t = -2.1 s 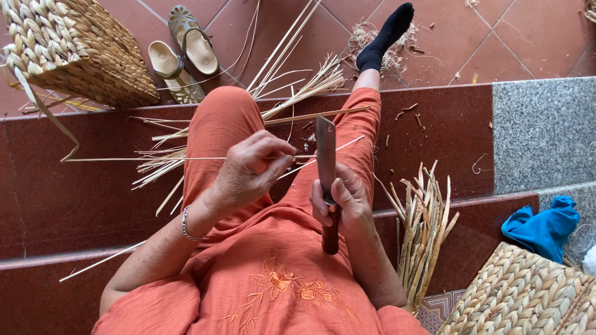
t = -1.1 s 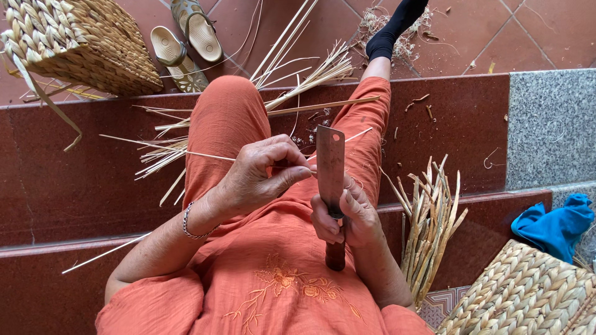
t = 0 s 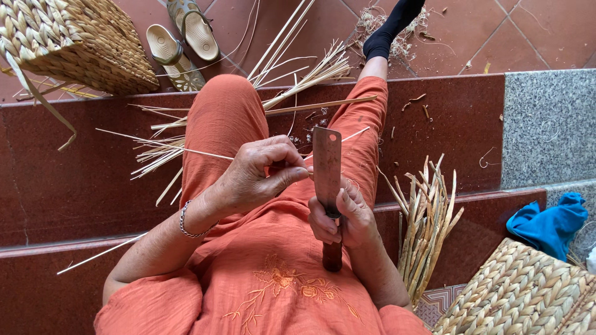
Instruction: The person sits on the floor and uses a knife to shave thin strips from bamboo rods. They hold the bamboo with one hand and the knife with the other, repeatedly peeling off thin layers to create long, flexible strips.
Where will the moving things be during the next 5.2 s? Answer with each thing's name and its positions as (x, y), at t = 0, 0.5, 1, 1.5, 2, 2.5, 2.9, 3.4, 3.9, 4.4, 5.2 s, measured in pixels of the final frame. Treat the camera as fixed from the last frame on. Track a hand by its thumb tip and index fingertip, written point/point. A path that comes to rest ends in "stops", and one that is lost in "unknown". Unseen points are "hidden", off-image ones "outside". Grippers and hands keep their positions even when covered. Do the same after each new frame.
cleaver knife with wooden handle: (329, 196) (326, 200) (325, 200) (325, 200) (328, 196) (328, 193) (326, 193) (331, 192) (326, 194) (324, 188) (319, 187)
thin bamboo strip: (216, 155) (212, 156) (207, 156) (210, 156) (196, 150) (194, 162) (194, 170) (206, 168) (203, 172) (203, 173) (211, 171)
left hand: (308, 175)/(298, 170) (302, 179)/(299, 174) (304, 179)/(298, 174) (308, 182)/(300, 178) (305, 177)/(293, 171) (309, 174)/(291, 170) (311, 175)/(296, 171) (310, 173)/(297, 170) (309, 174)/(296, 170) (309, 169)/(300, 161) (301, 179)/(292, 182)
right hand: (349, 194)/(312, 170) (345, 195)/(308, 175) (344, 195)/(313, 175) (344, 197)/(319, 176) (349, 190)/(306, 173) (348, 183)/(308, 170) (345, 184)/(313, 181) (352, 179)/(310, 168) (345, 184)/(312, 174) (344, 174)/(313, 167) (340, 171)/(306, 176)

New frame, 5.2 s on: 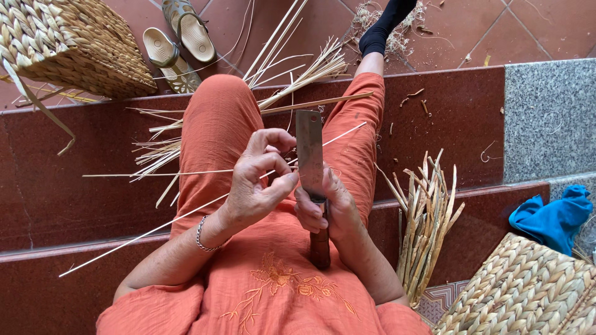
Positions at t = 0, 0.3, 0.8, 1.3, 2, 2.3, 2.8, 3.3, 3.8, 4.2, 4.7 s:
cleaver knife with wooden handle: (314, 186) (314, 187) (333, 181) (343, 299) (425, 263) (388, 184) (374, 150) (365, 141) (325, 194) (342, 160) (335, 137)
thin bamboo strip: (205, 172) (196, 174) (225, 178) (222, 237) (230, 225) (241, 211) (254, 187) (263, 180) (281, 182) (276, 157) (279, 135)
left hand: (295, 178)/(286, 181) (284, 183)/(279, 184) (288, 179)/(293, 169) (268, 306)/(295, 288) (292, 285)/(294, 262) (297, 257)/(295, 242) (286, 204)/(282, 198) (286, 194)/(284, 187) (297, 189)/(280, 177) (293, 163)/(287, 159) (291, 146)/(288, 143)
right hand: (334, 169)/(300, 175) (333, 168)/(303, 174) (352, 163)/(317, 167) (377, 284)/(325, 300) (424, 266)/(373, 281) (411, 194)/(360, 182) (400, 141)/(361, 130) (387, 122)/(354, 109) (348, 192)/(308, 181) (363, 150)/(324, 147) (350, 112)/(330, 122)

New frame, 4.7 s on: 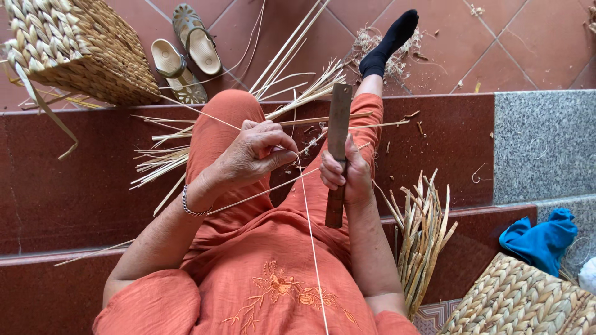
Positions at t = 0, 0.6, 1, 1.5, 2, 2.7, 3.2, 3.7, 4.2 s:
cleaver knife with wooden handle: (337, 154) (350, 157) (350, 161) (368, 161) (372, 170) (365, 174) (359, 168) (359, 168) (368, 165)
thin bamboo strip: (284, 149) (284, 123) (317, 128) (322, 134) (317, 134) (342, 151) (330, 145) (321, 145) (319, 138)
left hand: (295, 160)/(292, 157) (308, 130)/(300, 122) (354, 133)/(347, 129) (364, 139)/(366, 137) (356, 137)/(356, 136) (363, 153)/(368, 144) (348, 147)/(348, 142) (347, 152)/(348, 147) (348, 139)/(347, 134)
right hand: (352, 131)/(333, 139) (376, 140)/(330, 118) (376, 126)/(330, 118) (395, 112)/(360, 116) (405, 125)/(373, 118) (385, 137)/(350, 129) (377, 120)/(338, 113) (373, 119)/(338, 116) (391, 110)/(358, 111)

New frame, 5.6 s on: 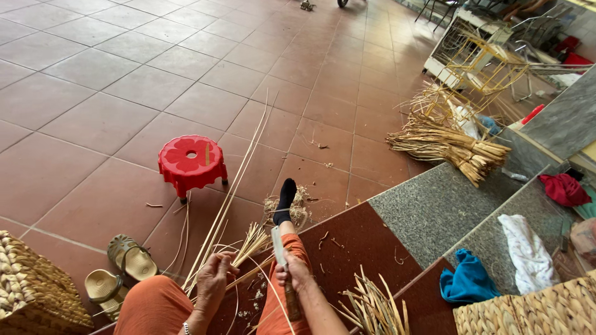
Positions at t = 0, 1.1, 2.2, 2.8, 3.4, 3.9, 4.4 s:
cleaver knife with wooden handle: (284, 272) (292, 287) (290, 329) (265, 296) (290, 319) outside (270, 318)
thin bamboo strip: (251, 320) (251, 320) (251, 320) (225, 300) (260, 277) (270, 278) (253, 300)
left hand: (239, 235)/(247, 235) (233, 232)/(233, 236) outside (225, 319)/(216, 304) (228, 333)/(228, 326) outside/(239, 333) outside
right hand: (274, 233)/(260, 239) (288, 246)/(263, 252) (284, 299)/(261, 311) (262, 262)/(234, 272) (281, 289)/(268, 281) (259, 330)/(251, 319) (271, 313)/(267, 304)

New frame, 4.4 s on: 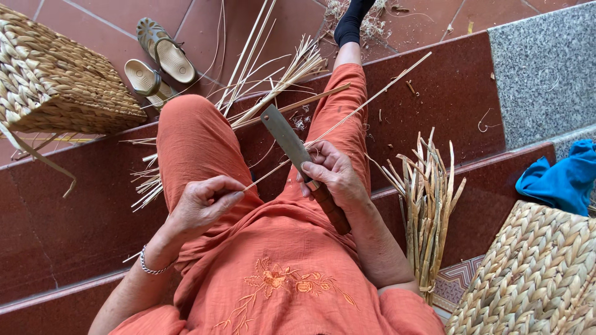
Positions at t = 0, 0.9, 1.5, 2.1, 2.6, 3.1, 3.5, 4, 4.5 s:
cleaver knife with wooden handle: (304, 168) (285, 180) (336, 152) (350, 157) (292, 180) (301, 174) (323, 162) (344, 155) (314, 172)
thin bamboo strip: (284, 164) (247, 185) (215, 202) (216, 184) (251, 172) (277, 161) (267, 170) (255, 175) (218, 209)
left hand: (242, 195)/(247, 189) (262, 179)/(264, 172) (229, 197)/(233, 191) (242, 168)/(247, 158) (270, 167)/(272, 156) (260, 176)/(263, 169) (251, 184)/(256, 174) (234, 186)/(239, 177) (267, 182)/(271, 173)
right hand: (307, 164)/(303, 153) (287, 175)/(285, 165) (337, 144)/(337, 137) (352, 150)/(347, 134) (291, 177)/(289, 150) (301, 169)/(297, 148) (325, 154)/(321, 139) (346, 146)/(346, 130) (315, 163)/(312, 150)

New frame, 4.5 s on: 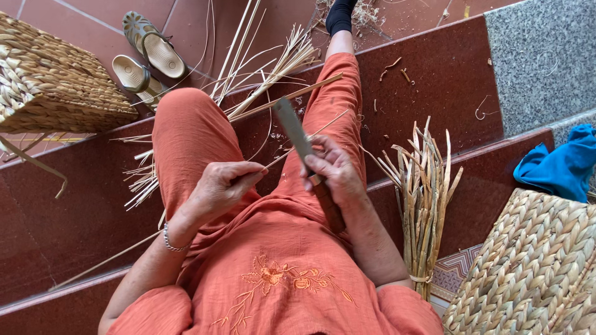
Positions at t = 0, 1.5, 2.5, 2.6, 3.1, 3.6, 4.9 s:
cleaver knife with wooden handle: (308, 165) (336, 165) (305, 167) (308, 166) (322, 157) (301, 168) (334, 142)
thin bamboo strip: (210, 206) (255, 134) (399, 82) (393, 82) (377, 101) (338, 116) (299, 144)
left hand: (260, 176)/(264, 167) (260, 132)/(262, 113) (265, 176)/(269, 170) (260, 180)/(265, 175) (237, 190)/(243, 182) (260, 179)/(262, 171) (219, 196)/(224, 188)
right hand: (309, 156)/(306, 143) (336, 151)/(326, 121) (306, 163)/(302, 150) (309, 161)/(306, 147) (323, 150)/(322, 136) (302, 160)/(301, 150) (336, 133)/(334, 125)

